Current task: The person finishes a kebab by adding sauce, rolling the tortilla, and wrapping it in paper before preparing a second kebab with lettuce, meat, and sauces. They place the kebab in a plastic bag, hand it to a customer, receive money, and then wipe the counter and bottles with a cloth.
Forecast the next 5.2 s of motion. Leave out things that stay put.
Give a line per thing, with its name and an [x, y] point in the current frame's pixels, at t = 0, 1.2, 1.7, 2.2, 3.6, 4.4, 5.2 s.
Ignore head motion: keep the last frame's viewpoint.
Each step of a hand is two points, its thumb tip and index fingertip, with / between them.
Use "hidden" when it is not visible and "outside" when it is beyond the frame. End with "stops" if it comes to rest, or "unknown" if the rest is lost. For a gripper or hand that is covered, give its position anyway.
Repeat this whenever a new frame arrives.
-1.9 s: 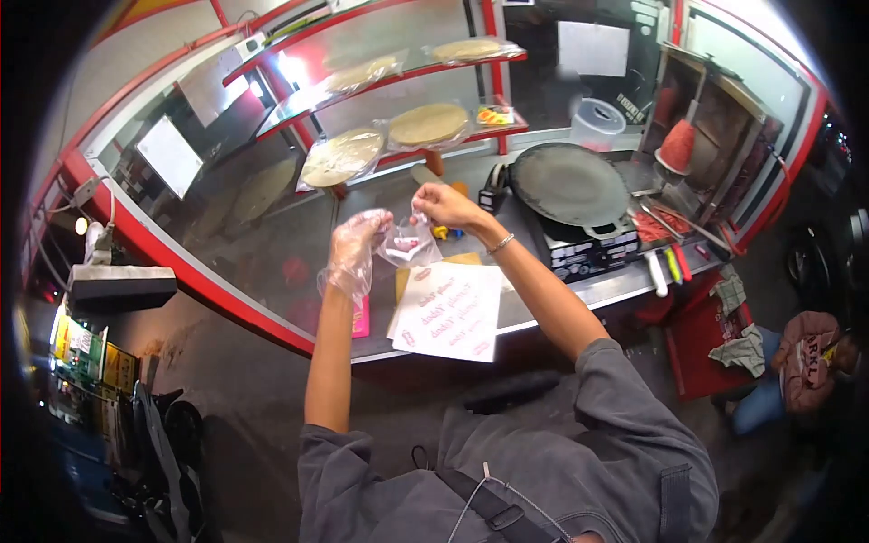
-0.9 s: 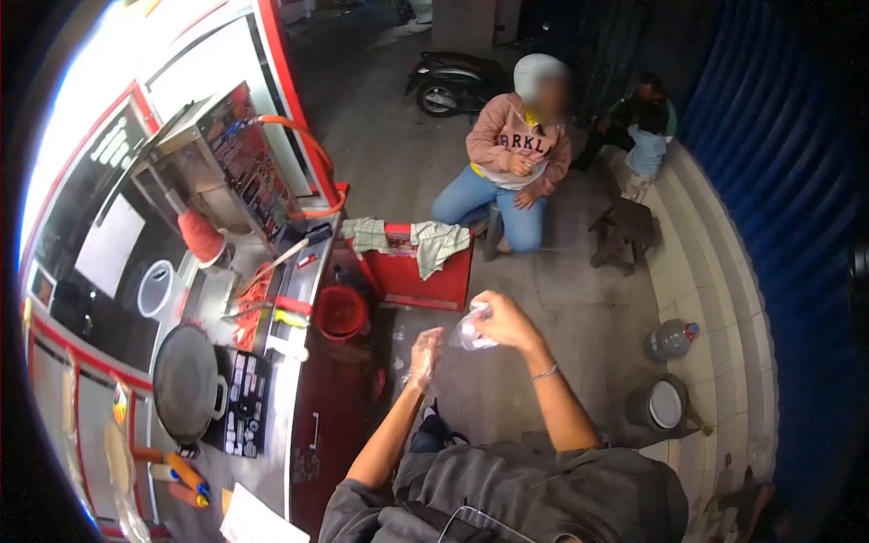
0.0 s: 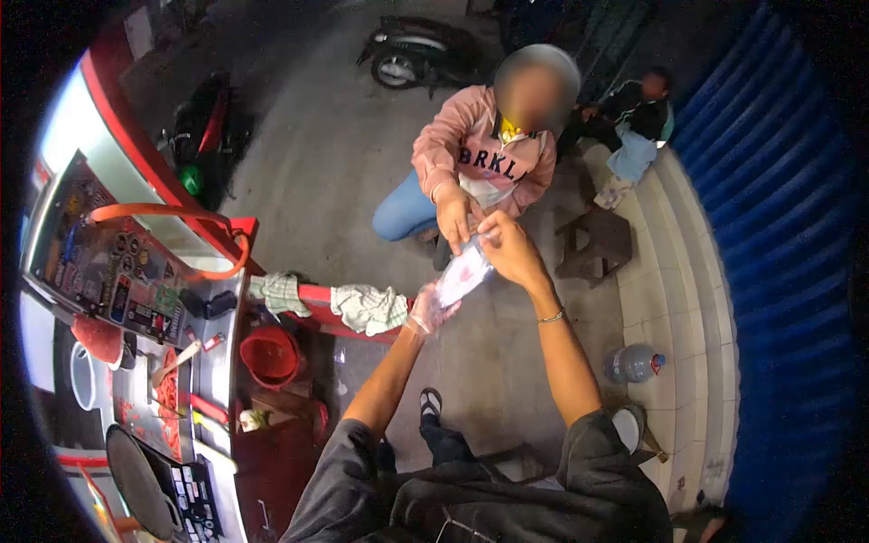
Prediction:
wrapped kebab in clear plastic bag: [463, 274] [420, 399] hidden hidden hidden hidden hidden
left hand: [437, 281]/[449, 279] [303, 480]/[289, 449] outside unknown
right hand: [482, 239]/[486, 227] [307, 474]/[301, 464] outside outside unknown

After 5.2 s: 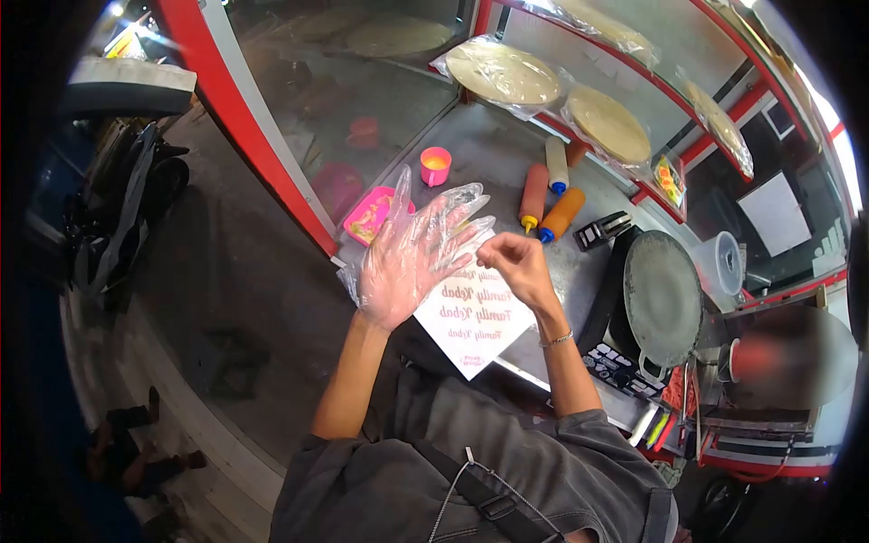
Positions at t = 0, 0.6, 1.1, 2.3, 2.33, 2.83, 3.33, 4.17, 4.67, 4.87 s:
stack of printed wrapping papers: [471, 305] [471, 305] [471, 305] [529, 253] [529, 253] [517, 241] [523, 74] [508, 80] stops
left hand: [390, 215]/[447, 200] [383, 219]/[411, 205] [426, 321]/[431, 331] [487, 252]/[478, 243] [487, 254]/[479, 242] [467, 224]/[468, 207] [418, 72]/[438, 65] [468, 264]/[490, 240] unknown
right hand: [482, 250]/[479, 252] [525, 73]/[519, 77] [548, 129]/[550, 128] [538, 282]/[543, 273] [539, 283]/[545, 273] [549, 250]/[558, 243] [561, 74]/[561, 85] unknown

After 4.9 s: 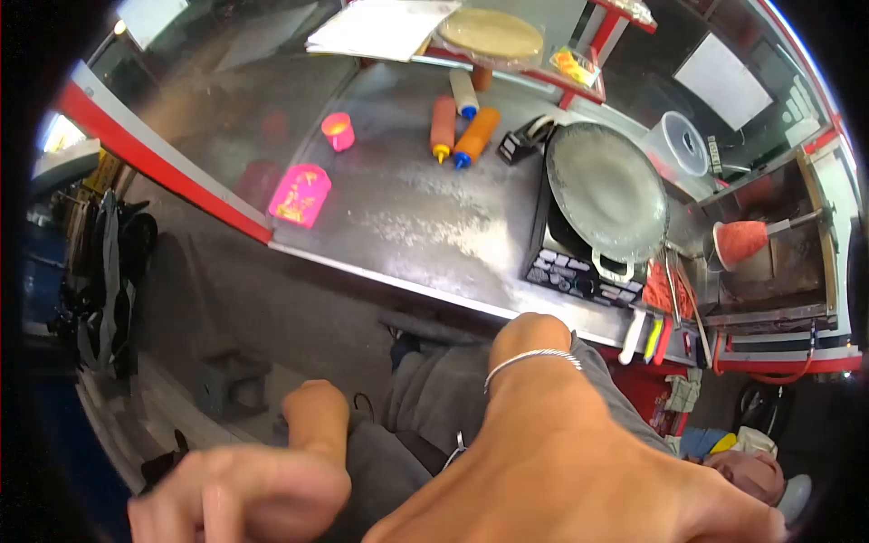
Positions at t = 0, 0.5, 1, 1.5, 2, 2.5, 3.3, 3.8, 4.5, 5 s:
white tissue: [572, 411] [412, 273] [377, 355] hidden hidden hidden hidden hidden hidden hidden
banknotes: hidden hidden hidden hidden hidden hidden [719, 489] [670, 457] [638, 423] [518, 342]
left hand: outside [392, 266]/[428, 247] [368, 313]/[397, 325] [380, 353]/[407, 381] [417, 412]/[403, 406] [455, 427]/[439, 420] [450, 441]/[441, 442] [492, 395]/[484, 389] [433, 400]/[435, 391] [441, 383]/[442, 366]
right hand: outside [416, 318]/[400, 284] [379, 341]/[373, 323] [420, 364]/[414, 366] [519, 401]/[506, 410] [555, 377]/[559, 373] [616, 418]/[612, 415] [699, 469]/[696, 469] [656, 428]/[663, 421] [508, 353]/[518, 331]

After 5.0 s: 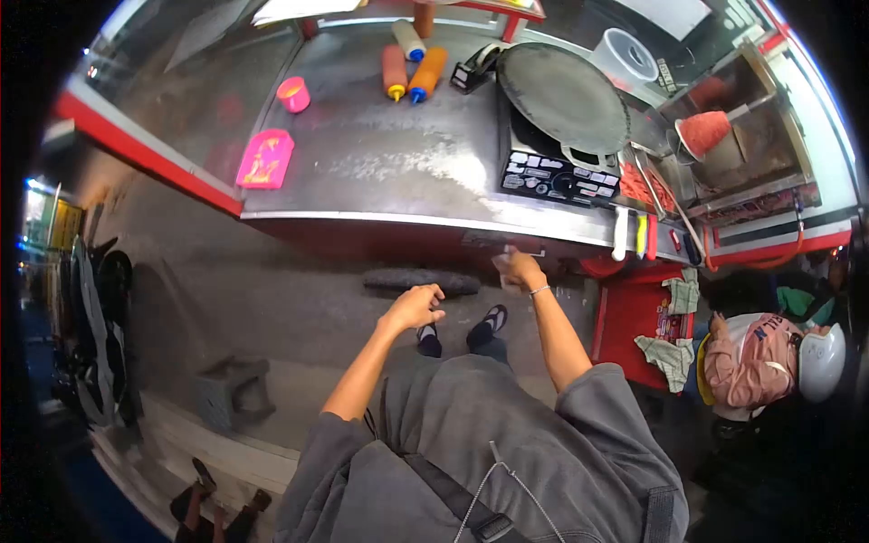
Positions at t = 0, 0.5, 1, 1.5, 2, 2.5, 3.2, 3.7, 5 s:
banknotes: [508, 269] [515, 337] [516, 270] hidden hidden hidden hidden hidden hidden
cash drawer with metal handle: [523, 250] [522, 276] [522, 276] [519, 269] [529, 249] [526, 250] [526, 250] [526, 250] hidden
green checked cloth: [682, 292] [682, 292] [682, 292] [682, 292] [682, 292] [585, 319] [542, 231] [415, 195] [287, 146]
pink plastic tray: [265, 159] [265, 159] [265, 159] [265, 159] [265, 159] [265, 159] [265, 159] [265, 159] [238, 188]
left hand: [441, 312]/[439, 296] [469, 345]/[464, 336] [526, 323]/[523, 326] [512, 280]/[523, 285] [532, 248]/[536, 251] [568, 321]/[564, 312] [389, 290]/[393, 291] [300, 241]/[306, 242] [223, 214]/[233, 226]
right hand: [501, 277]/[506, 254] [518, 342]/[521, 315] [524, 277]/[528, 260] [617, 278]/[611, 271] [674, 316]/[672, 314] [583, 318]/[576, 316] [514, 223]/[528, 209] [400, 200]/[405, 177] [276, 143]/[272, 129]

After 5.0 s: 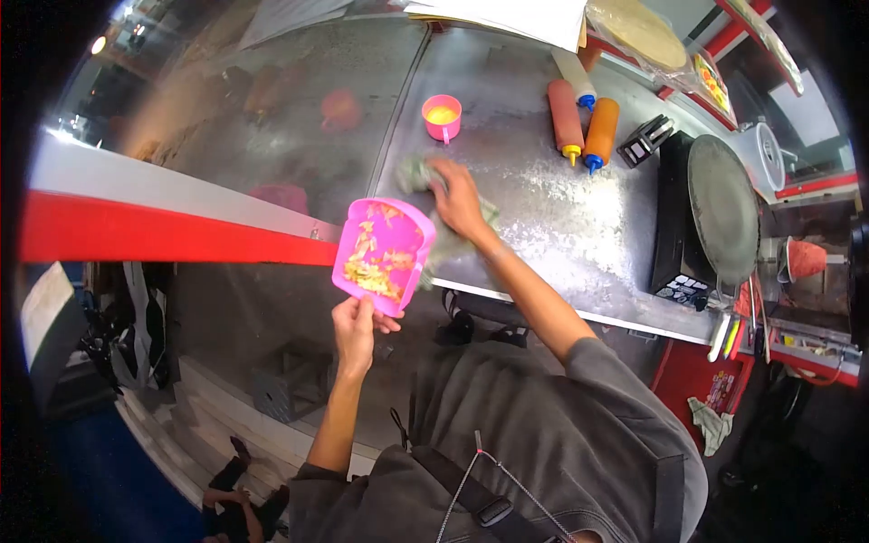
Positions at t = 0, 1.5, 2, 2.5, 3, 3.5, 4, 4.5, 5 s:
green checked cloth: [441, 197] [573, 221] [537, 219] [582, 271] [606, 253] [558, 240] [577, 259] [612, 207] [597, 122]
pink plastic tray: [383, 254] [405, 197] stops
red sauce bottle with yellow cap: [565, 118] [565, 108] [522, 115] [498, 93] stops
white sauce bottle with blue cap: [574, 76] [574, 76] [574, 76] [574, 76] [574, 82] [551, 142] [554, 97] [535, 97] [535, 97]
orange sauce bottle with blue cap: [600, 133] [600, 133] [600, 133] [600, 133] [600, 133] [600, 133] [600, 133] [605, 125] [546, 95]
left hand: [368, 293]/[382, 310] [586, 130]/[546, 113] [546, 133]/[504, 130] [573, 79]/[547, 60] [594, 78]/[577, 87] [581, 165]/[538, 161] [568, 123]/[533, 100] [616, 142]/[581, 111] [565, 107]/[528, 98]
right hand: [429, 192]/[424, 172] [576, 224]/[592, 203] [548, 203]/[557, 196] [616, 262]/[617, 247] [641, 233]/[631, 220] [575, 216]/[564, 212] [603, 238]/[610, 233] [626, 175]/[632, 165] [610, 107]/[610, 88]

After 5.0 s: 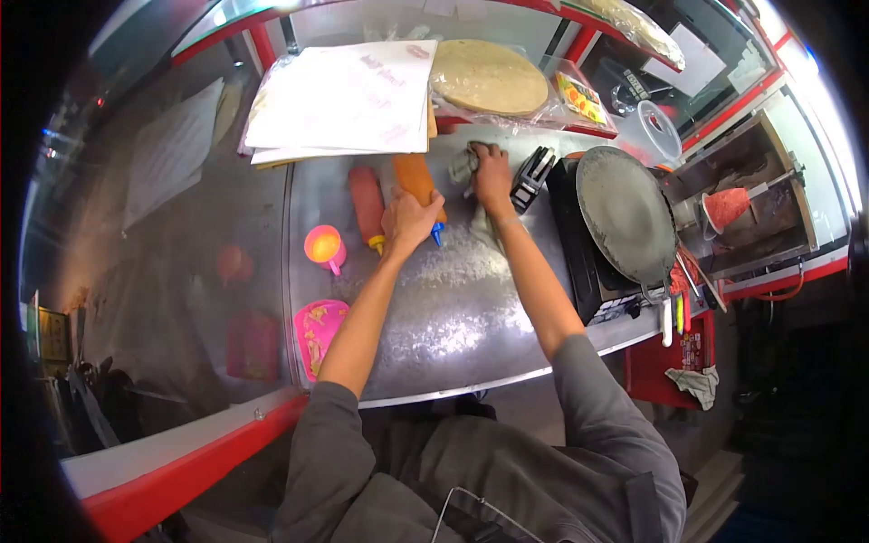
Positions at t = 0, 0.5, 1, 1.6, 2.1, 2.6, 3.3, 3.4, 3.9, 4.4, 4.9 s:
green checked cloth: [477, 183] [435, 159] [456, 221] [457, 257] [474, 374] [664, 377] [686, 345] stops
orange sauce bottle with blue cap: [417, 187] [404, 189] [411, 193] [420, 186] [434, 197] stops
small black device: hidden hidden hidden hidden hidden hidden [713, 295] [713, 295] [713, 290] [733, 340] hidden
left hand: [438, 195]/[400, 196] [423, 195]/[387, 200] [428, 198]/[394, 204] [440, 204]/[403, 196] [489, 249]/[467, 231] [628, 418]/[625, 410] [692, 379]/[683, 374] [699, 368]/[692, 362] [716, 307]/[720, 300] [737, 339]/[738, 333] [635, 431]/[618, 433]
right hand: [484, 168]/[479, 148] [435, 152]/[432, 141] [464, 202]/[463, 195] [484, 273]/[488, 252] [533, 384]/[533, 367] [704, 378]/[700, 375] [675, 374]/[672, 372] [680, 388]/[674, 386] [655, 366]/[653, 370] [722, 342]/[722, 336] [716, 305]/[724, 293]

